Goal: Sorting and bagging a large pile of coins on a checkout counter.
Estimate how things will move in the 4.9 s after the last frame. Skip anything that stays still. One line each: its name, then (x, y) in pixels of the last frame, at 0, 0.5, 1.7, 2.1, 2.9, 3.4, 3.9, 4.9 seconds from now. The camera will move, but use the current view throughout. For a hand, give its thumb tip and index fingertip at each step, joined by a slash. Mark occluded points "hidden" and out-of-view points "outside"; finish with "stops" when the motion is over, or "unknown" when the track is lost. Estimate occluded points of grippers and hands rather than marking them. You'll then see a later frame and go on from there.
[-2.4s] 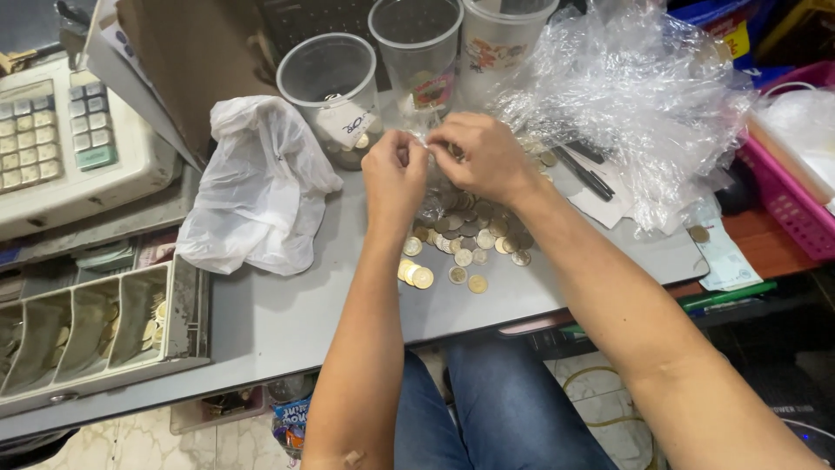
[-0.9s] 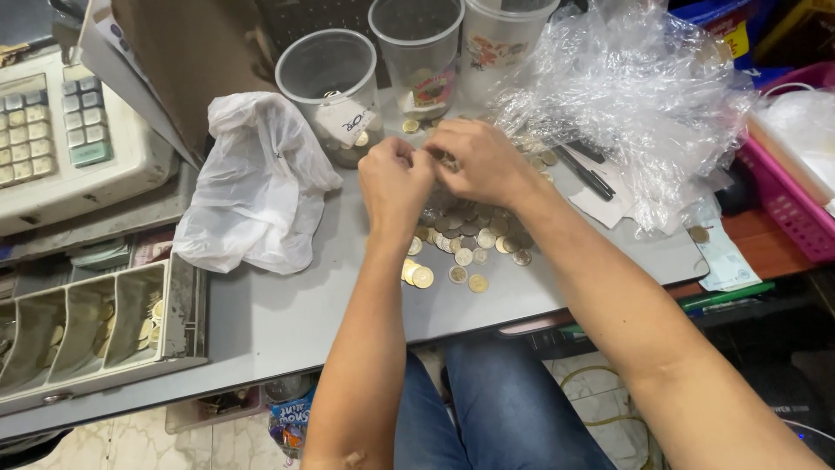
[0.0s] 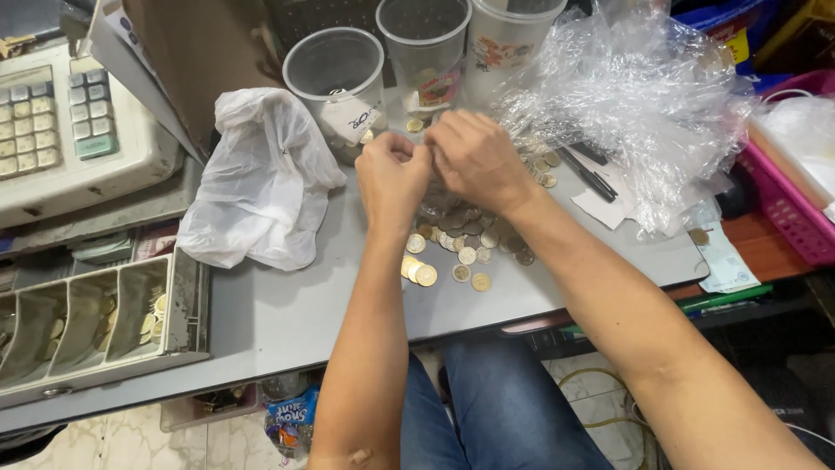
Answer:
small clear plastic coin bag: (434, 180) (432, 176) (431, 180) (433, 180) (431, 178) (467, 122) (443, 136) (462, 140)
left hand: (419, 155)/(419, 156) (410, 151)/(416, 153) (413, 149)/(419, 148) (410, 147)/(415, 148) (409, 147)/(414, 149) (435, 155)/(434, 150) (423, 135)/(409, 147) (427, 139)/(426, 138)
right hand: (438, 145)/(433, 144) (433, 147)/(421, 146) (436, 143)/(434, 141) (429, 146)/(427, 142) (423, 176)/(429, 143) (564, 46)/(554, 46) (461, 105)/(459, 83) (471, 93)/(476, 88)

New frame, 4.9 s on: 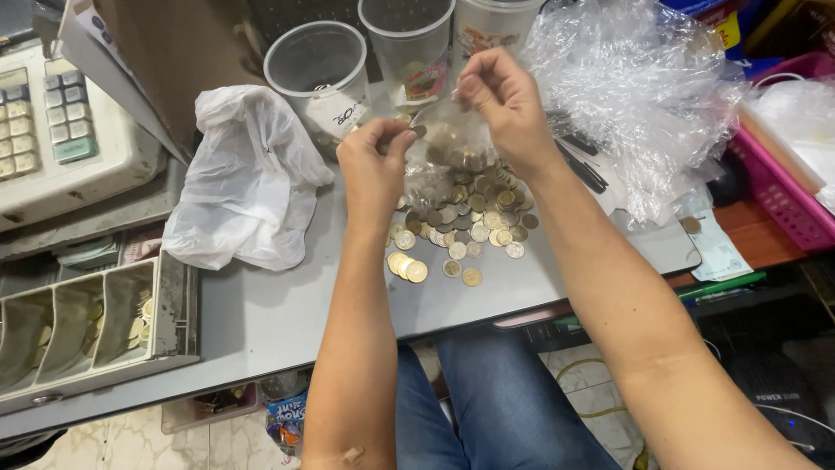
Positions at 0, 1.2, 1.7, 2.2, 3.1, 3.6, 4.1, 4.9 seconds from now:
small clear plastic coin bag: (450, 134) (455, 68) (669, 89) hidden hidden hidden hidden hidden
small clear plastic coin bag: (425, 187) (425, 187) (415, 172) (395, 139) (402, 131) (403, 148) (424, 150) (430, 148)
heap of crumpled clear plastic bags: (637, 91) (637, 91) (630, 90) (679, 75) (654, 97) stops
left hand: (415, 134)/(414, 133) (400, 125)/(399, 130) (367, 185)/(390, 152) (353, 142)/(370, 145) (406, 127)/(413, 146) (407, 133)/(414, 140) (425, 145)/(424, 150) (420, 155)/(419, 154)
right hand: (457, 86)/(462, 81) outside (694, 63)/(721, 44) (587, 83)/(589, 89) (464, 126)/(461, 117) (423, 159)/(425, 156) (435, 143)/(438, 143) (436, 152)/(435, 149)

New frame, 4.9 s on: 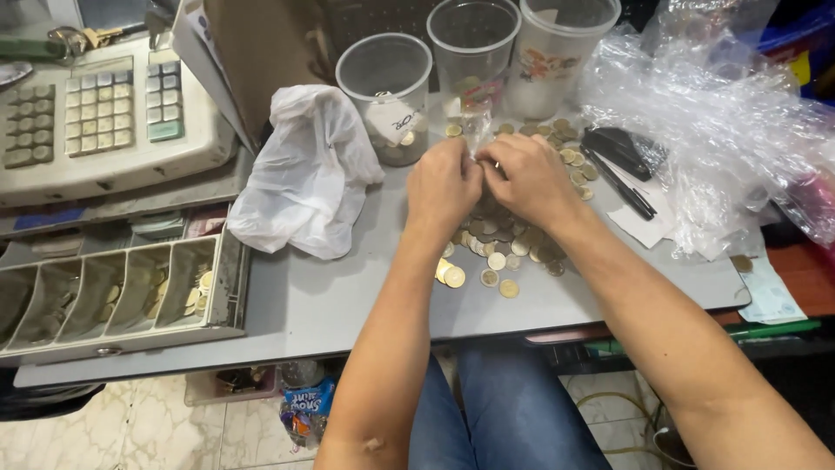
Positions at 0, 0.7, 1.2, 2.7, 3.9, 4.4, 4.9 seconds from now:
small clear plastic coin bag: (478, 159) (478, 183) (475, 183) (478, 176) (467, 191) (472, 188) (474, 189)

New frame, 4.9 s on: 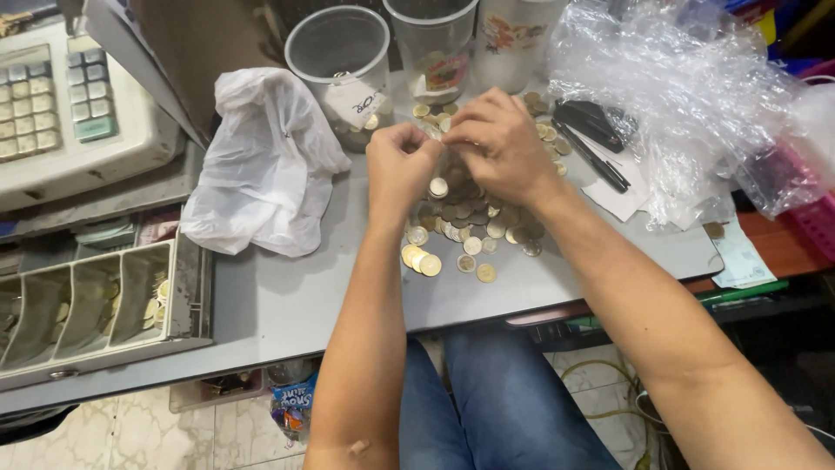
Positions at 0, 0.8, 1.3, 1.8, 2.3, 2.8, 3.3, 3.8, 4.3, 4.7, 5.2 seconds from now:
small clear plastic coin bag: (444, 170) (454, 161) (488, 106) (479, 124) (451, 141) (472, 142) (484, 145) (478, 131) (476, 150) (473, 128) (407, 85)
left hand: (432, 145)/(432, 150) (442, 146)/(441, 150) (485, 165)/(475, 141) (465, 156)/(451, 135) (441, 135)/(417, 97) (465, 170)/(448, 134) (455, 158)/(459, 125) (431, 121)/(437, 119) (450, 114)/(419, 86) (444, 115)/(446, 125) (412, 113)/(404, 104)
right hand: (450, 141)/(448, 144) (459, 149)/(465, 154) (519, 78)/(508, 90) (582, 41)/(573, 52) (466, 121)/(467, 115) (481, 88)/(479, 100) (498, 76)/(493, 89) (519, 55)/(516, 67) (451, 89)/(451, 102) (465, 81)/(462, 72) (630, 219)/(618, 197)

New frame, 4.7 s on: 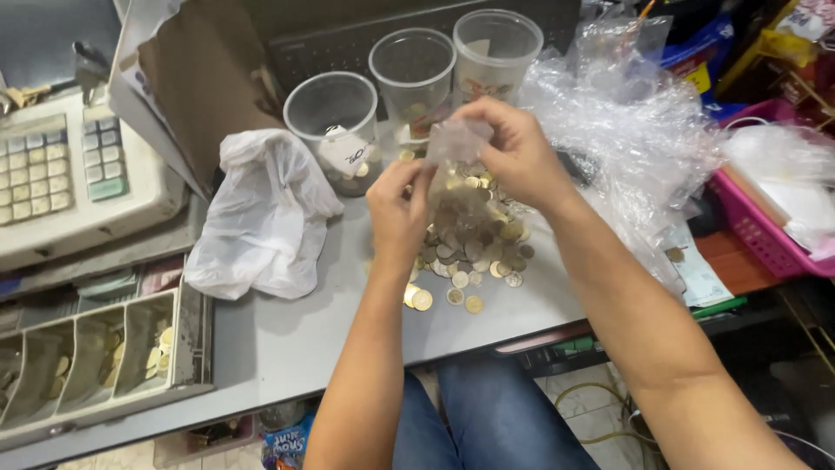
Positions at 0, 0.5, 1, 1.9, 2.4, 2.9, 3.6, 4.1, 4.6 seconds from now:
small clear plastic coin bag: (459, 176) (398, 140) (504, 189) (610, 108) hidden hidden hidden hidden hidden
heap of crumpled clear plastic bags: (624, 141) (624, 141) (624, 141) (628, 115) (637, 117) stops
pile of loose coins: (467, 232) (467, 232) (467, 232) (467, 232) (467, 232) (465, 217) (465, 211) (462, 213) (458, 216)
left hand: (433, 164)/(435, 173) (404, 164)/(396, 157) (476, 201)/(471, 194) (440, 186)/(440, 177) (436, 182)/(433, 173) (479, 217)/(482, 181) (474, 232)/(476, 215) (474, 273)/(466, 229) (449, 283)/(417, 229)
right hand: (451, 139)/(447, 130) (605, 250)/(592, 231) (564, 169)/(554, 179) (582, 134)/(578, 127) (557, 156)/(545, 148) (501, 204)/(490, 180) (498, 255)/(483, 224) (528, 278)/(521, 243) (509, 279)/(504, 243)

